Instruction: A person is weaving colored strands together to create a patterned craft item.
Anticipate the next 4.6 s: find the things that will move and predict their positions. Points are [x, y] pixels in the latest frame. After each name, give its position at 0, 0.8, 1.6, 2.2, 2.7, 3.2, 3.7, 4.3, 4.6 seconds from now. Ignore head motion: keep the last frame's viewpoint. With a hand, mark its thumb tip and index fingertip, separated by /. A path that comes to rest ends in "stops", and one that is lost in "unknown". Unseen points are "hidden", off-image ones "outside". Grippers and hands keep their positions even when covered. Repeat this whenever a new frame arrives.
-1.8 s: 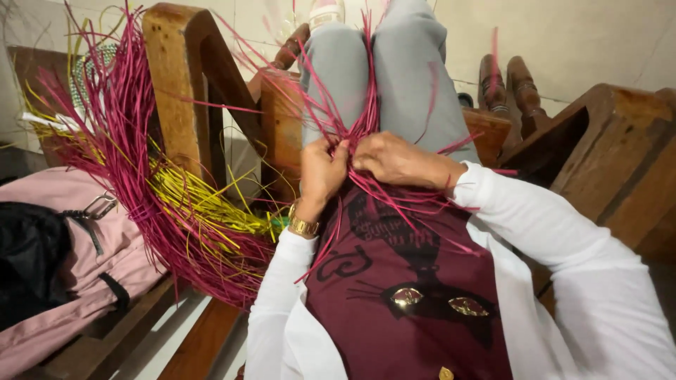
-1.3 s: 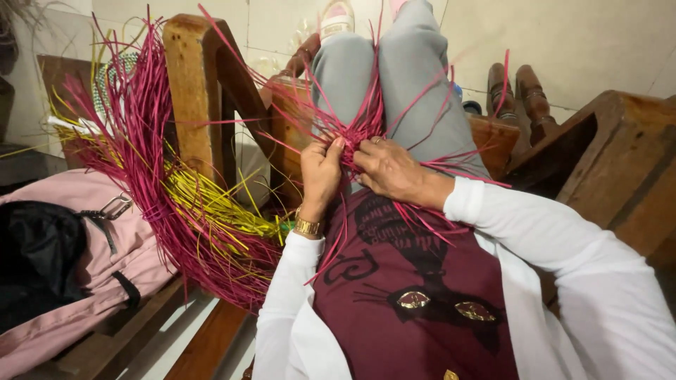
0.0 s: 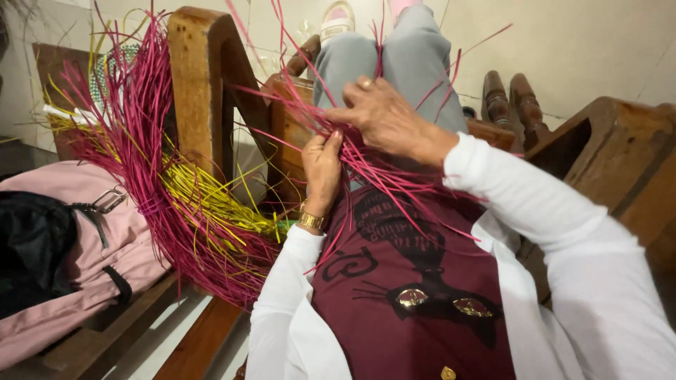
pink woven piece with loose ends: [346, 142] [352, 147] [351, 152] [347, 156] [351, 162] [356, 151] [343, 161] [342, 176] [342, 176]
tied bundle of pink strands: [151, 204] [151, 204] [151, 204] [151, 204] [151, 204] [151, 204] [151, 204] [148, 199] [177, 198]
left hand: [339, 130]/[344, 135] [325, 133]/[336, 148] [293, 89]/[293, 98] [339, 160]/[340, 150] [338, 161]/[343, 161] [348, 145]/[346, 147] [321, 144]/[320, 139] [123, 195]/[79, 197] [141, 198]/[127, 193]
right hand: [348, 117]/[338, 121] [364, 165]/[367, 162] [357, 177]/[370, 174] [348, 147]/[344, 139] [349, 148]/[350, 151] [351, 182]/[364, 168] [344, 208]/[360, 186] [454, 78]/[455, 53] [284, 132]/[276, 105]

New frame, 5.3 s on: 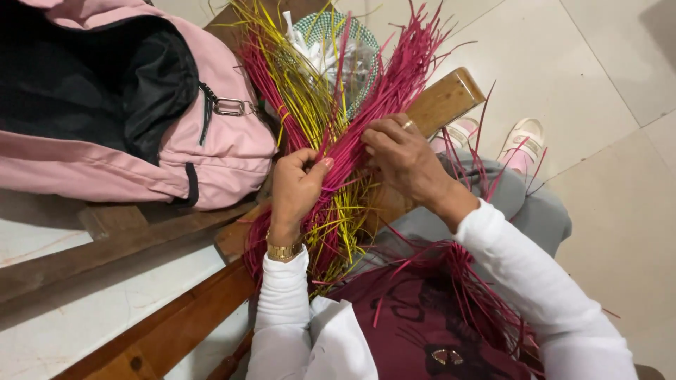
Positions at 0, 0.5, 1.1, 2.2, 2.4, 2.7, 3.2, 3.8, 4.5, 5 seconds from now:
tied bundle of pink strands: [330, 179] [335, 188] [342, 188] [344, 187] [344, 188] [343, 189] [340, 194] stops
left hand: [331, 162]/[332, 167] [333, 165]/[334, 173] [337, 165]/[337, 173] [341, 167]/[341, 172] [341, 167]/[341, 172] [342, 167]/[342, 174] [349, 166]/[344, 154] [345, 163]/[337, 152] [340, 158]/[328, 148] [337, 157]/[328, 148]
right hand: [366, 146]/[362, 140] [373, 156]/[372, 157] [363, 145]/[362, 149] [374, 152]/[367, 150] [372, 154]/[365, 152] [366, 153]/[367, 151] [371, 149]/[374, 146] [373, 155]/[375, 150] [369, 150]/[362, 150] [378, 155]/[372, 152]

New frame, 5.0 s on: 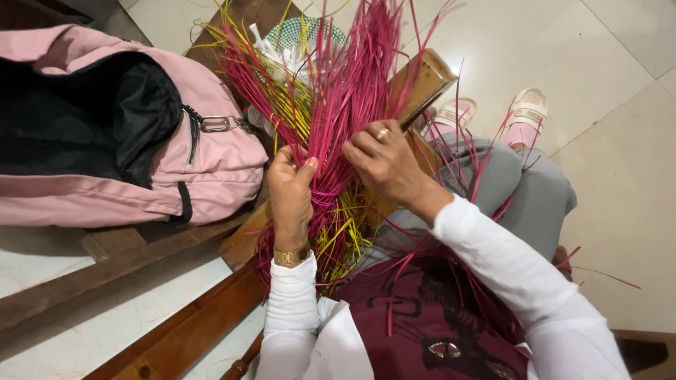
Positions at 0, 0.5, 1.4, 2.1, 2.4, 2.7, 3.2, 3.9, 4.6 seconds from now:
tied bundle of pink strands: [324, 195] [325, 180] [303, 185] stops
single pink strand: hidden [497, 143] [590, 238] [505, 255] [589, 244] [632, 232] [562, 239] [557, 246] [570, 218]
left hand: [316, 158]/[306, 151] [299, 160]/[289, 146] [511, 251]/[520, 252] [494, 273]/[500, 275] [484, 279]/[492, 288] [487, 254]/[485, 257] [503, 229]/[517, 230] [548, 239]/[577, 237] [481, 226]/[482, 231]
right hand: [349, 151]/[344, 149] [649, 125]/[669, 126] [601, 233]/[603, 232] [512, 246]/[516, 248] outside outside [591, 241]/[588, 247] [564, 239]/[560, 238] [619, 240]/[632, 216]

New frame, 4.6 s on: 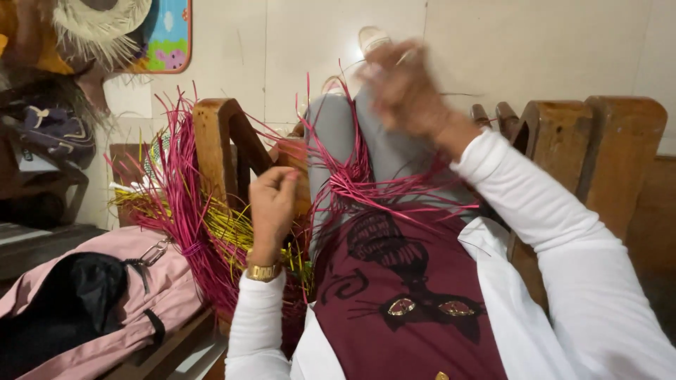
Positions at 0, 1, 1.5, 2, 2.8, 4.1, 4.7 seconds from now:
single pink strand: [333, 118] [314, 139] [328, 143] [321, 122] [330, 173] [355, 118] [346, 162]
left hand: [294, 174]/[303, 176] [184, 281]/[189, 263] [317, 148]/[315, 149] [211, 173]/[227, 176] [317, 174]/[326, 178] [232, 351]/outside [404, 318]/[416, 340]
right hand: [379, 99]/[354, 82] [465, 18]/[455, 19] [344, 117]/[345, 119] [388, 75]/[390, 80] [333, 165]/[330, 167] [363, 117]/[359, 119] [346, 162]/[343, 164]

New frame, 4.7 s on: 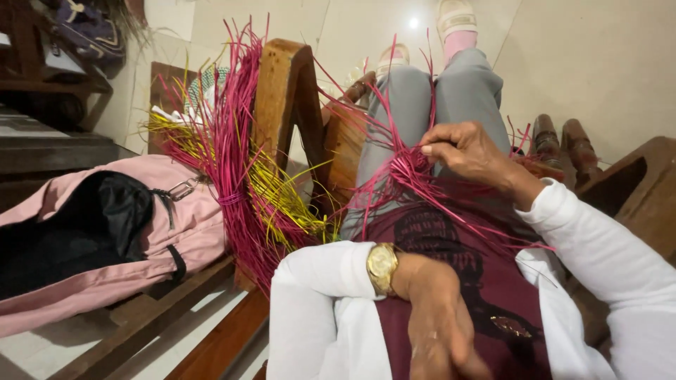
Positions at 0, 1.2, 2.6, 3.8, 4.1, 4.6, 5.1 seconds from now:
left hand: [446, 323]/[461, 351] [397, 155]/[398, 161] [399, 161]/[401, 167] [394, 161]/[396, 170] [402, 164]/[399, 171] [394, 168]/[403, 170] [394, 171]/[403, 171]
right hand: [423, 146]/[418, 147] [413, 153]/[415, 149] [407, 161]/[404, 162] [412, 180]/[413, 185] [419, 166]/[414, 172] [406, 166]/[407, 165] [403, 166]/[397, 169]

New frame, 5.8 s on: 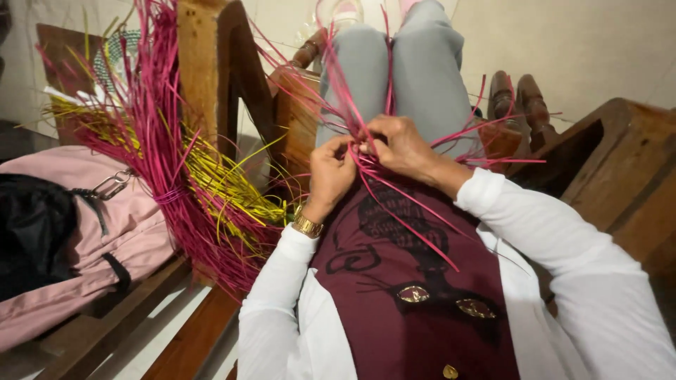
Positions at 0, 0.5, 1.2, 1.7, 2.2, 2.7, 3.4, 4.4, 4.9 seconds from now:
pink woven piece with loose ends: [361, 155] [361, 152] [372, 142] [364, 139] [374, 141] [365, 145] [362, 139] [357, 151] [353, 150]
left hand: [355, 146]/[360, 141] [354, 148]/[359, 152] [361, 132]/[361, 142] [296, 65]/[301, 73] [368, 131]/[371, 135] [350, 130]/[358, 138] [348, 127]/[351, 147] [221, 132]/[201, 120] [134, 182]/[119, 178]
right hand: [365, 138]/[365, 140] [366, 147]/[363, 153] [372, 172]/[386, 169] [368, 169]/[382, 168] [372, 173]/[385, 171] [375, 151]/[373, 154] [379, 148]/[372, 151] [369, 190]/[380, 186] [463, 169]/[461, 137]

